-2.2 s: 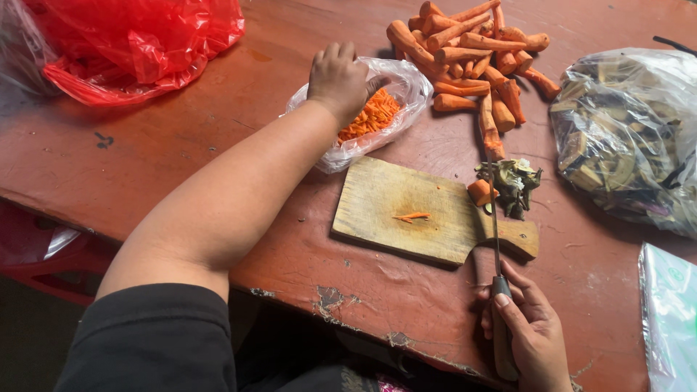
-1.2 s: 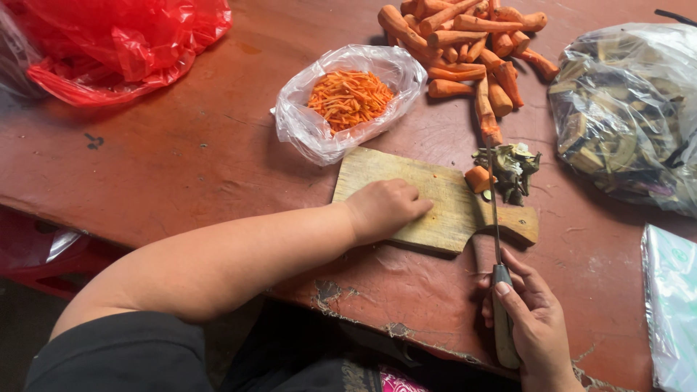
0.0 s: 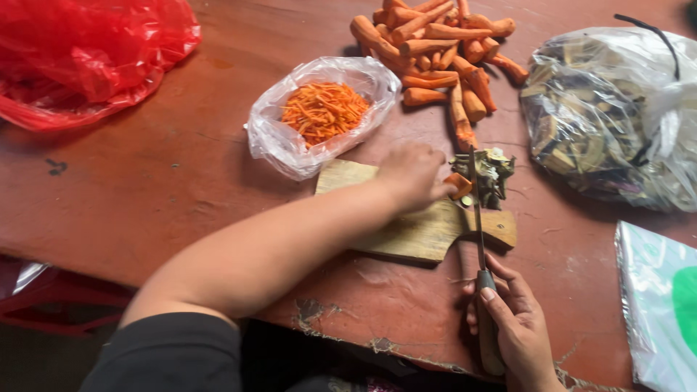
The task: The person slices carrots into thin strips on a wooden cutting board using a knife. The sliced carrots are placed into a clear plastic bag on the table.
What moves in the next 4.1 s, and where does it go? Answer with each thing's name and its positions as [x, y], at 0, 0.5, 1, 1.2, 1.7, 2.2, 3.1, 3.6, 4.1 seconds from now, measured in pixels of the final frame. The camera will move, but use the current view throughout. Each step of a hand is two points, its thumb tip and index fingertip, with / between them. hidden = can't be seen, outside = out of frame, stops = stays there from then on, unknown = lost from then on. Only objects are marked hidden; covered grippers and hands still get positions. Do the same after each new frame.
kitchen knife with dark handle: [481, 259] [482, 263] [435, 282] [430, 283] [423, 285] [419, 284] [420, 266] [408, 257] [416, 263]
short carrot chunk: [457, 185] [415, 182] [383, 214] [386, 215] [386, 215] [383, 218] [384, 215] [385, 207] [381, 214]
left hand: [449, 187]/[437, 165] [407, 190]/[410, 171] [385, 224]/[382, 204] [384, 226]/[381, 207] [383, 224]/[385, 213] [382, 230]/[382, 218] [381, 225]/[381, 217] [383, 222]/[383, 213] [380, 226]/[378, 219]
right hand: [486, 291]/[484, 257] [490, 296]/[486, 261] [449, 313]/[437, 279] [445, 317]/[431, 276] [434, 319]/[421, 276] [429, 313]/[417, 274] [433, 293]/[419, 260] [422, 280]/[407, 253] [429, 288]/[413, 256]

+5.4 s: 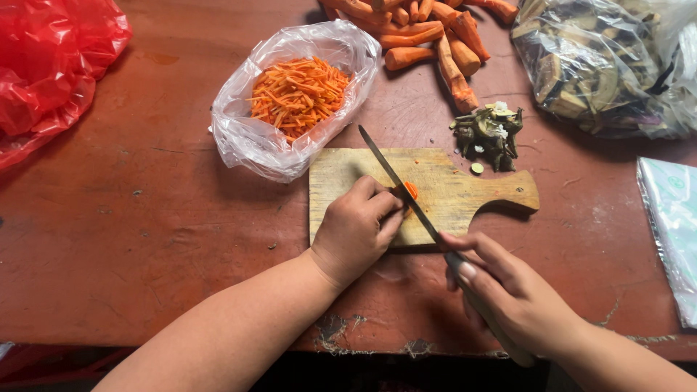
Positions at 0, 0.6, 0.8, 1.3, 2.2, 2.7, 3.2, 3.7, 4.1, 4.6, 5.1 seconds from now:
kitchen knife with dark handle: [442, 244] [446, 244] [443, 242] [442, 236] [440, 234] [438, 234] [441, 233] [443, 237] [419, 223] [437, 228] [435, 228]
right hand: [462, 266]/[436, 234] [470, 268]/[441, 232] [465, 262]/[437, 231] [465, 257]/[438, 229] [462, 256]/[436, 231] [459, 253]/[432, 228] [464, 252]/[438, 228] [467, 256]/[437, 228] [442, 243]/[420, 223] [461, 246]/[433, 222] [457, 244]/[430, 225]

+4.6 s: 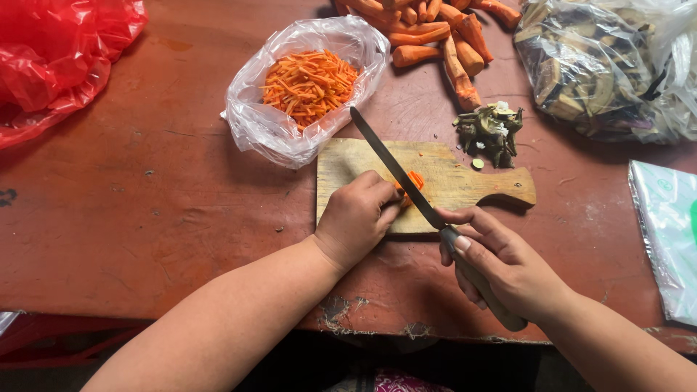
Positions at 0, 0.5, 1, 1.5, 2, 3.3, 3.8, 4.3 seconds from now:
kitchen knife with dark handle: [438, 221] [436, 221] [418, 221] [430, 221] [430, 219] [443, 218] [477, 205] [471, 237]
left hand: [398, 205]/[396, 199] [398, 205]/[394, 198] [401, 204]/[394, 199] [398, 206]/[398, 192] [399, 207]/[394, 196] [405, 212]/[394, 190] [414, 209]/[403, 167] [405, 198]/[403, 173]
right hand: [460, 238]/[435, 215] [457, 237]/[431, 218] [438, 238]/[419, 217] [454, 239]/[430, 216] [450, 234]/[425, 215] [471, 245]/[448, 214] [496, 234]/[482, 198] [495, 267]/[477, 231]

